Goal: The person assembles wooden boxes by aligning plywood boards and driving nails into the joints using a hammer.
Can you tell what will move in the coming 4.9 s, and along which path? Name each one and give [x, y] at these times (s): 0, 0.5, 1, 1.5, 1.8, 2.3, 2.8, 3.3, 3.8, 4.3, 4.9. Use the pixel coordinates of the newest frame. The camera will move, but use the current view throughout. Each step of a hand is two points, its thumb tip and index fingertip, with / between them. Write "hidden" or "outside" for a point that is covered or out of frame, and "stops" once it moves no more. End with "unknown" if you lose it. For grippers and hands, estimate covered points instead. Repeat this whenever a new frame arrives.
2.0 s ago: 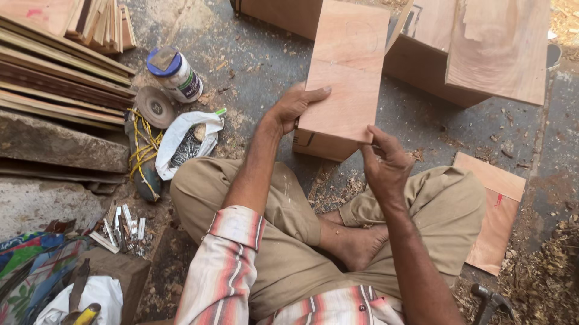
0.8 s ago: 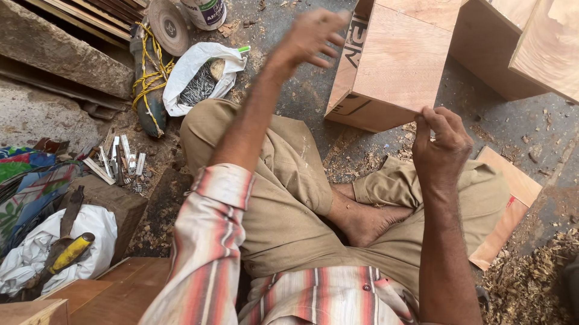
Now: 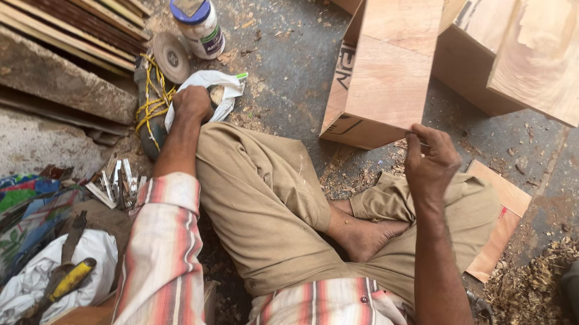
claw hammer: [479, 309] [479, 309] [467, 319] outside outside [525, 222] [515, 205] [503, 196] [494, 229] [459, 210] [466, 205]
small steel nail: hidden hidden hidden [395, 109] [406, 122] [402, 128] [399, 137] [410, 132] [390, 126] hidden hidden
left hand: [204, 112]/[201, 103] [195, 98]/[194, 98] [205, 85]/[206, 79] [391, 106]/[403, 91] [397, 120]/[409, 99] [393, 128]/[405, 114] [394, 131]/[404, 120] [394, 133]/[405, 122] [391, 131]/[397, 117] stops
right hand: [408, 132]/[415, 126] [361, 186]/[371, 171] [369, 195]/[380, 179] [431, 314]/outside outside [498, 228]/[497, 222] [458, 193]/[485, 177] [463, 198]/[477, 184] [437, 215]/[448, 201] [434, 204]/[423, 197] [437, 191]/[427, 193]

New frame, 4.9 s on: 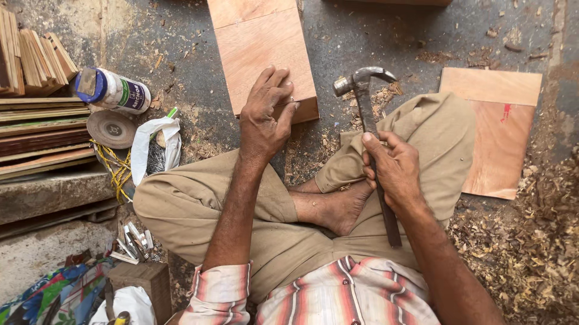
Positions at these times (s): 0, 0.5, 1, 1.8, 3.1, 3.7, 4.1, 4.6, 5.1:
narrow plywood box: [262, 43] [262, 43] [262, 43] [248, 55] [261, 56] [261, 55] [261, 53] [267, 55] [269, 64]
claw hammer: [375, 146] [404, 95] [374, 121] [377, 195] [371, 191] [371, 190] [372, 188] [461, 112] [434, 110]
left hand: [294, 105]/[291, 91] [286, 108]/[286, 108] [287, 101]/[289, 96] [251, 80]/[244, 83] [258, 81]/[247, 86] [259, 80]/[249, 85] [259, 80]/[250, 85] [265, 84]/[260, 86] [268, 89]/[264, 98]
right hand: [366, 137]/[363, 141] [388, 121]/[399, 99] [359, 122]/[371, 110] [360, 176]/[358, 176] [353, 179]/[356, 174] [353, 179]/[356, 172] [355, 176]/[356, 171] [447, 149]/[453, 130] [425, 132]/[432, 116]

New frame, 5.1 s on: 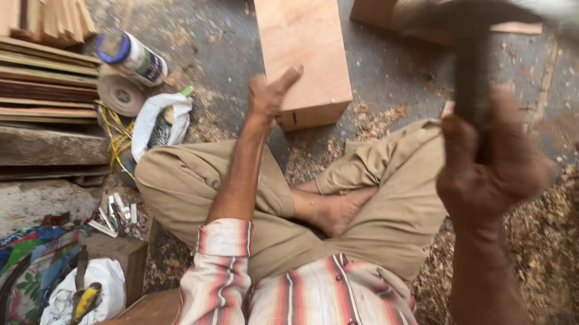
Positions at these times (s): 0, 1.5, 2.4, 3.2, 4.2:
narrow plywood box: [302, 50] [299, 38] [308, 37] stops
claw hammer: [474, 104] [387, 134] [397, 171] [401, 176] [378, 120]
left hand: [300, 72]/[291, 81] [299, 63]/[285, 81] [160, 111]/[158, 111] [167, 92]/[171, 79] [300, 86]/[292, 63]
right hand: [461, 123]/[470, 110] [378, 126]/[391, 107] [384, 173]/[400, 168] [386, 176]/[403, 166] [365, 128]/[375, 103]

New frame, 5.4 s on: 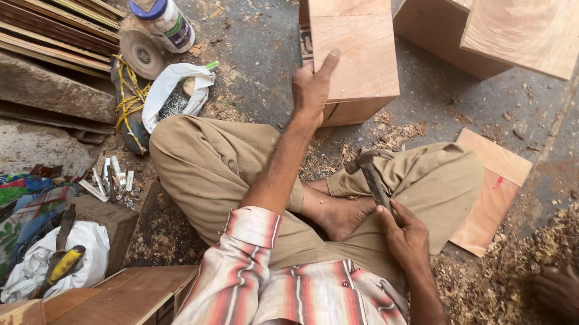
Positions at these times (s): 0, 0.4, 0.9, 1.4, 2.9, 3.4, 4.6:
narrow plywood box: [351, 45] [348, 48] [346, 44] [344, 32] [343, 38] [331, 37] [332, 29]
claw hammer: [384, 203] [386, 199] [452, 155] [514, 171] [408, 237] [370, 215] [370, 215]
left hand: [336, 55]/[328, 76] [330, 60]/[328, 75] [332, 58]/[327, 79] [329, 52]/[326, 75] [318, 28]/[279, 3] outside [296, 107]/[296, 92]
right hand: [381, 208]/[391, 197] [383, 205]/[391, 195] [433, 153]/[456, 136] [474, 113]/[480, 92] [401, 243]/[410, 238] [348, 185]/[378, 160] [367, 107]/[374, 100]

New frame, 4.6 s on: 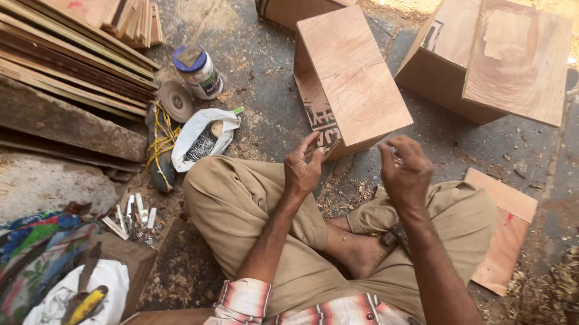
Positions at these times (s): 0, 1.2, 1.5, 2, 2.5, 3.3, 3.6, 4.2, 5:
left hand: [318, 146]/[316, 132] [329, 142]/[326, 137] [318, 138]/[315, 131] [260, 140]/[254, 125] [257, 142]/[256, 129] unknown
right hand: [381, 145]/[387, 139] [383, 128]/[389, 122] [382, 127]/[386, 123] [357, 195]/[366, 171] [350, 204]/[356, 186] [336, 199]/[338, 183] [337, 198]/[340, 185] [336, 199]/[339, 185] [344, 203]/[347, 185]

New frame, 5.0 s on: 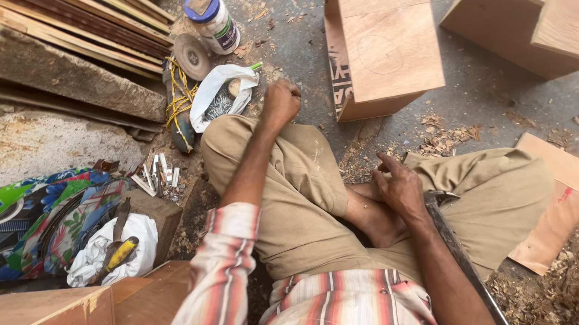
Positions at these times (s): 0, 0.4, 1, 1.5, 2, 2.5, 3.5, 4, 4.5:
claw hammer: [457, 253] [457, 253] [456, 257] [470, 209] [516, 137] [483, 216] [467, 223] stops
small steel nail: hidden hidden [421, 77] [422, 90] [419, 89] [423, 89] [423, 89] [423, 89] hidden
left hand: [291, 98]/[298, 97] [292, 106]/[294, 96] [419, 75]/[424, 71] [417, 89]/[425, 60] [413, 88]/[419, 67] [386, 61]/[362, 35] [377, 69]/[372, 73] [373, 72]/[369, 75] [383, 76]/[373, 67]
right hand: [374, 172]/[380, 154] [475, 233]/[490, 222] [452, 261]/[469, 260] [459, 219]/[464, 214] [492, 137]/[520, 121] [480, 219]/[483, 215] [460, 227]/[468, 231] [449, 151]/[469, 125] [419, 96]/[422, 79]

